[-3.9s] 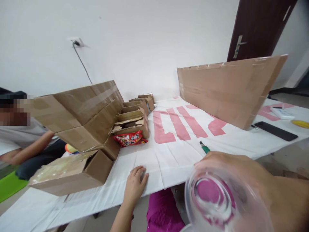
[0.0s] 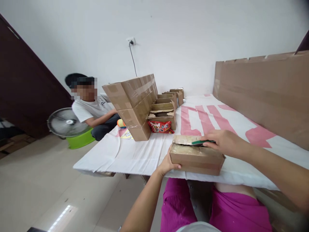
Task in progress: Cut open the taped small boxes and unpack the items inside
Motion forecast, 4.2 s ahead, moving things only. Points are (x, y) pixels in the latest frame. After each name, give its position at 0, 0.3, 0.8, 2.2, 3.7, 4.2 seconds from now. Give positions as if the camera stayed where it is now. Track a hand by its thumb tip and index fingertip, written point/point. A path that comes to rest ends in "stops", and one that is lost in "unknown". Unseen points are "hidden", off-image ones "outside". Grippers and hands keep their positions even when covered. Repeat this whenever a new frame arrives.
green utility knife: (203, 142) (234, 144) (239, 149) (238, 169) stops
right hand: (205, 143)/(200, 141) (237, 144)/(231, 142) (243, 150)/(240, 147) (216, 162)/(217, 159) (220, 156)/(221, 144) (216, 153)/(214, 147)

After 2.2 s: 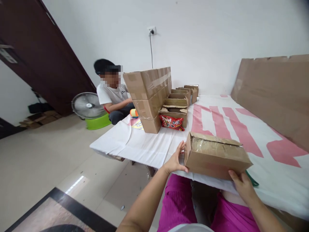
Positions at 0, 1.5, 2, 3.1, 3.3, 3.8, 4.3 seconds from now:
small taped cardboard box: (215, 157) (208, 154) (208, 155) (212, 158) (213, 158) (213, 158) (211, 157)
left hand: (188, 173)/(183, 141) (187, 168)/(184, 143) (186, 168)/(185, 147) (190, 153)/(194, 152) (191, 155)/(195, 155) (190, 159)/(189, 162) (191, 153)/(189, 144)
right hand: (229, 170)/(229, 167) (237, 165)/(238, 152) (233, 161)/(231, 154) (233, 169)/(237, 156) (234, 170)/(238, 158) (235, 173)/(233, 167) unknown

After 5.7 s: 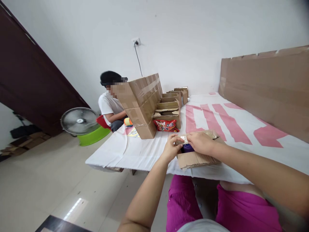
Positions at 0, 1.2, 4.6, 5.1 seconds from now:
small taped cardboard box: (197, 153) (200, 151) (206, 152) (205, 153)
right hand: (191, 141)/(189, 142) (218, 135)/(217, 137) unknown

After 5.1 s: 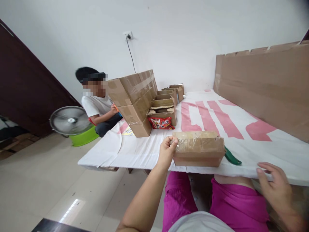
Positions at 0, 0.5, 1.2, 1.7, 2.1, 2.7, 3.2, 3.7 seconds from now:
green utility knife: (232, 157) (227, 155) (220, 165) (208, 166) (202, 161) (209, 150) (194, 136) (187, 134)
left hand: (179, 140)/(176, 141) (178, 139)/(172, 146) (181, 141)/(179, 140) stops
right hand: (258, 170)/(258, 165) (224, 158)/(225, 152) (225, 173)/(223, 159) (214, 173)/(210, 163) (208, 169)/(206, 159) (208, 159)/(211, 148) (197, 144)/(196, 135) (191, 138)/(189, 134)

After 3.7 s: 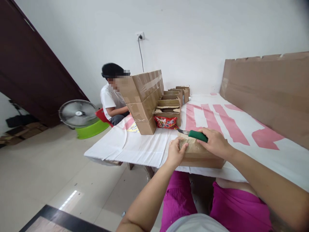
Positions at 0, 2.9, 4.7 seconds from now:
green utility knife: (195, 135) (261, 171) hidden
left hand: (186, 143)/(185, 141) (191, 160)/(189, 156) (191, 161)/(186, 152)
right hand: (198, 139)/(196, 135) (256, 172)/(259, 167) unknown

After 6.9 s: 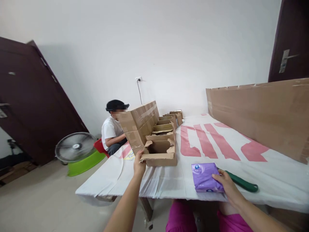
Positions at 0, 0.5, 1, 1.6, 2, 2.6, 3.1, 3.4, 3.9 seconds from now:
purple soft packet: (207, 177) (202, 173) (198, 156) (188, 168) (189, 168) (188, 167) (188, 169) (188, 168) (182, 167)
left hand: (146, 158)/(145, 152) (189, 171)/(186, 163) (194, 153)/(189, 146) (183, 167)/(180, 160) (183, 167)/(180, 161) (183, 167)/(180, 161) (184, 169)/(178, 161) (183, 168)/(178, 161) (175, 168)/(171, 161)
right hand: (213, 174)/(216, 172) (208, 167)/(211, 165) unknown

